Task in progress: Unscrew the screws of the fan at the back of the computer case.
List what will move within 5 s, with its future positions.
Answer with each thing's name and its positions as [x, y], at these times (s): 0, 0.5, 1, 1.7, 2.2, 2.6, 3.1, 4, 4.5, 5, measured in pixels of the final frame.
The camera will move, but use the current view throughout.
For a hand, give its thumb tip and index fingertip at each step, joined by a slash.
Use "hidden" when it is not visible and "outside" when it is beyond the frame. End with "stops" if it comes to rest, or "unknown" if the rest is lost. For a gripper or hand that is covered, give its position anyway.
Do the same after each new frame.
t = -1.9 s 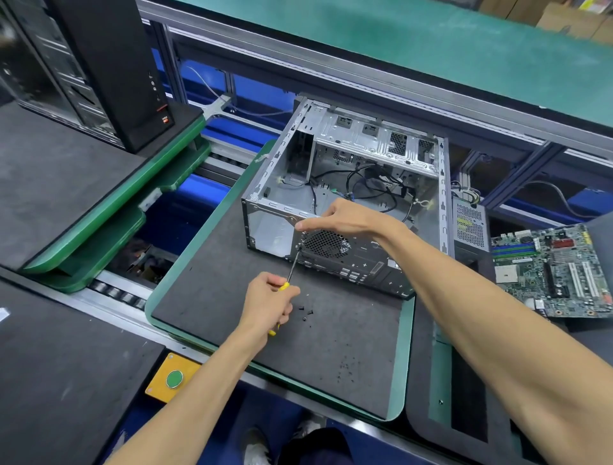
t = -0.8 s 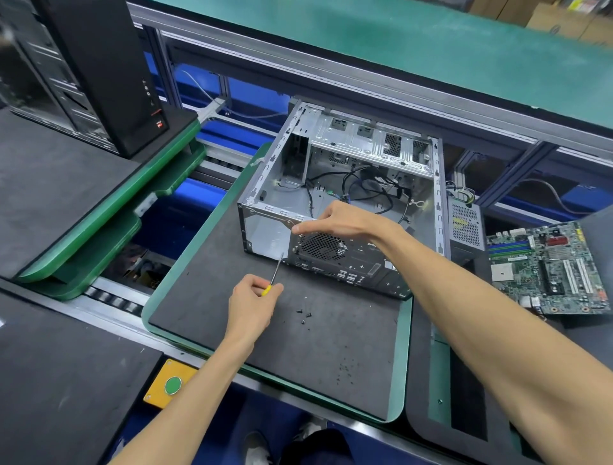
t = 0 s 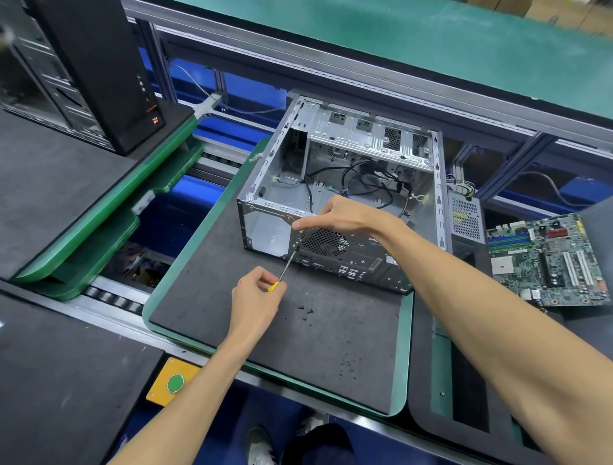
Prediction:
yellow and black screwdriver: [274, 286] [273, 287] [274, 287] [284, 292] [287, 299] [283, 295] [280, 288] [260, 289] [254, 295] [254, 295]
left hand: [281, 283]/[276, 288] [280, 284]/[276, 288] [281, 287]/[277, 288] [299, 299]/[284, 293] [295, 288]/[291, 295] [282, 290]/[295, 302] [273, 280]/[290, 300] [271, 293]/[258, 283] [301, 249]/[298, 258] [297, 264]/[307, 268]
right hand: [292, 226]/[338, 216] [291, 225]/[337, 215] [292, 225]/[338, 215] [291, 225]/[338, 215] [291, 226]/[339, 214] [292, 225]/[338, 216] [291, 226]/[337, 215] [292, 225]/[338, 214] [290, 225]/[338, 215] [288, 223]/[334, 229]

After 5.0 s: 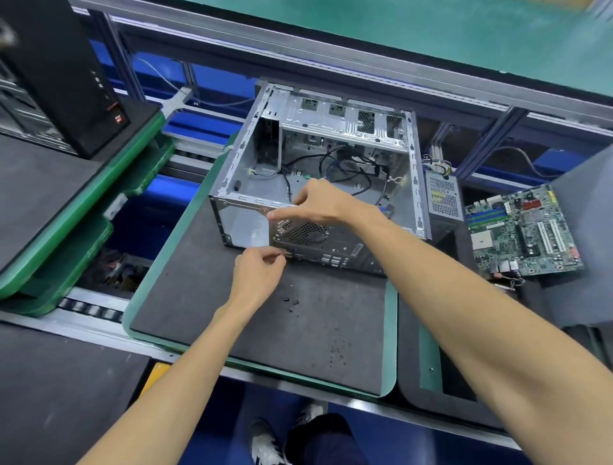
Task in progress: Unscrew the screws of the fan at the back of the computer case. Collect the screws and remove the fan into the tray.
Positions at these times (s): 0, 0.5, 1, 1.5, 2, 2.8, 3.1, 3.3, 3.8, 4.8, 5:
small black screws: [291, 304] [291, 304] [291, 304] [323, 299] [331, 299] [405, 328] [432, 339] [428, 359] stops
left hand: [279, 256]/[289, 259] [287, 269]/[294, 265] [284, 300]/[289, 293] [301, 287]/[304, 283] [327, 287]/[331, 277] [391, 312]/[402, 311] [413, 301]/[429, 305] [414, 314]/[433, 320] [429, 293]/[455, 302] [342, 229]/[340, 201] [344, 216]/[340, 200]
right hand: [265, 215]/[313, 218] [320, 269]/[300, 277] [327, 287]/[311, 281] [330, 285]/[320, 280] [330, 284]/[319, 279] [374, 297]/[370, 288] [435, 321]/[424, 325] [427, 328]/[411, 340] [458, 278]/[467, 309] [368, 188]/[365, 192] [372, 184]/[376, 169]

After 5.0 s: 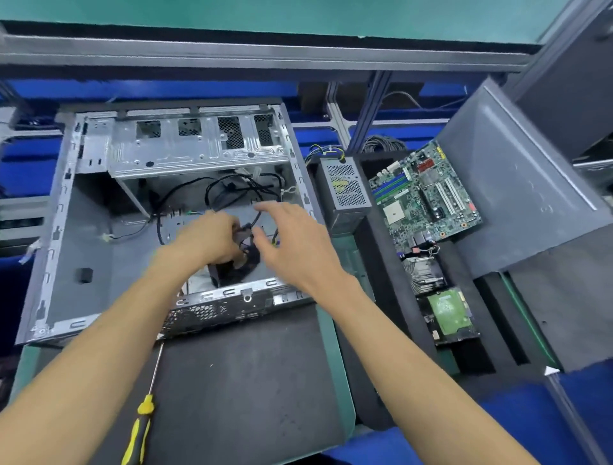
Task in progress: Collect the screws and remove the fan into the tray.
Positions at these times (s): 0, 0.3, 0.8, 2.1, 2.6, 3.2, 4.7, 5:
yellow and black screwdriver: [146, 407] [146, 407] [146, 407] [146, 407] [146, 407] [146, 407] [347, 387] [336, 376]
black cooling fan: [236, 259] [321, 174] [505, 281] [474, 361] [470, 364] [466, 367] stops
left hand: [243, 260]/[232, 243] [335, 166]/[311, 135] [490, 274]/[477, 266] [465, 373]/[459, 352] [397, 270]/[419, 267] [87, 292]/[118, 281] [319, 370]/[339, 382] [233, 277]/[257, 277]
right hand: [255, 226]/[256, 203] [314, 180]/[334, 140] [509, 274]/[519, 261] [477, 340]/[466, 332] [403, 241]/[394, 236] [154, 259]/[168, 273] [336, 343]/[351, 343] [338, 231]/[344, 244]

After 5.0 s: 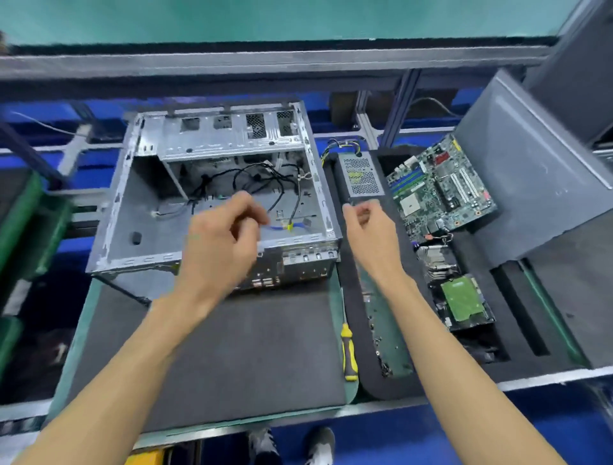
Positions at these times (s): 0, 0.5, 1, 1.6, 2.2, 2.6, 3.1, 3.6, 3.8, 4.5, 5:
open grey computer case: [222, 199] [226, 203] [196, 203] [190, 130] [194, 123] [177, 120] [187, 127] [180, 135] [176, 135] [214, 154] [202, 157]
blue and black cable bundle: [273, 222] [273, 222] [273, 222] [273, 222] [273, 222] [260, 209] [196, 297] [208, 270] [240, 242] [242, 223] [242, 223]
left hand: [246, 224]/[265, 225] [137, 207]/[131, 210] [80, 157]/[77, 154] [64, 12]/outside [135, 47]/[169, 4] [137, 54]/[167, 10] [140, 62]/[166, 18] [181, 112]/[175, 44] [131, 91]/[119, 42] [90, 209]/[117, 195] [51, 195]/[88, 182]
right hand: [344, 205]/[350, 218] [313, 173]/[317, 175] [311, 205]/[310, 216] [245, 241]/[239, 239] [223, 230]/[228, 242] [241, 224]/[245, 211] [180, 293]/[200, 289] [199, 258]/[245, 267] [261, 210]/[283, 236] [324, 201]/[343, 176] [303, 213]/[321, 203]

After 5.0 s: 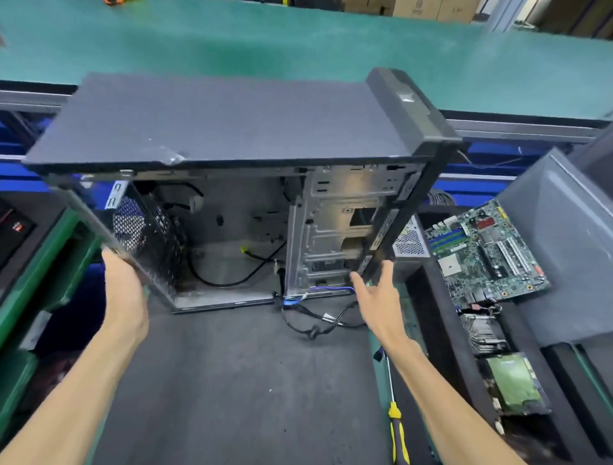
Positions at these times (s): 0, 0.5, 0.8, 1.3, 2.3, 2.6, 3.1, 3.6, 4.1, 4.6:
open grey computer case: [249, 201] [240, 189] [240, 189] [240, 189] [240, 189] [240, 189] [244, 188] [247, 188] [257, 177] [251, 172]
blue and black cable bundle: [318, 312] [318, 312] [384, 335] [547, 328] [432, 297] [414, 303] stops
left hand: [108, 243]/[146, 230] [114, 256]/[131, 252] [262, 293]/[258, 309] [470, 336]/[468, 302] [419, 309]/[418, 269] [399, 277]/[421, 260] [121, 276]/[79, 275] [159, 258]/[159, 250] [166, 243]/[167, 242] [188, 244]/[161, 230]
right hand: [354, 273]/[374, 264] [363, 276]/[369, 269] [395, 284]/[422, 317] [522, 265]/[529, 306] [429, 318]/[432, 302] [444, 288]/[438, 269] unknown

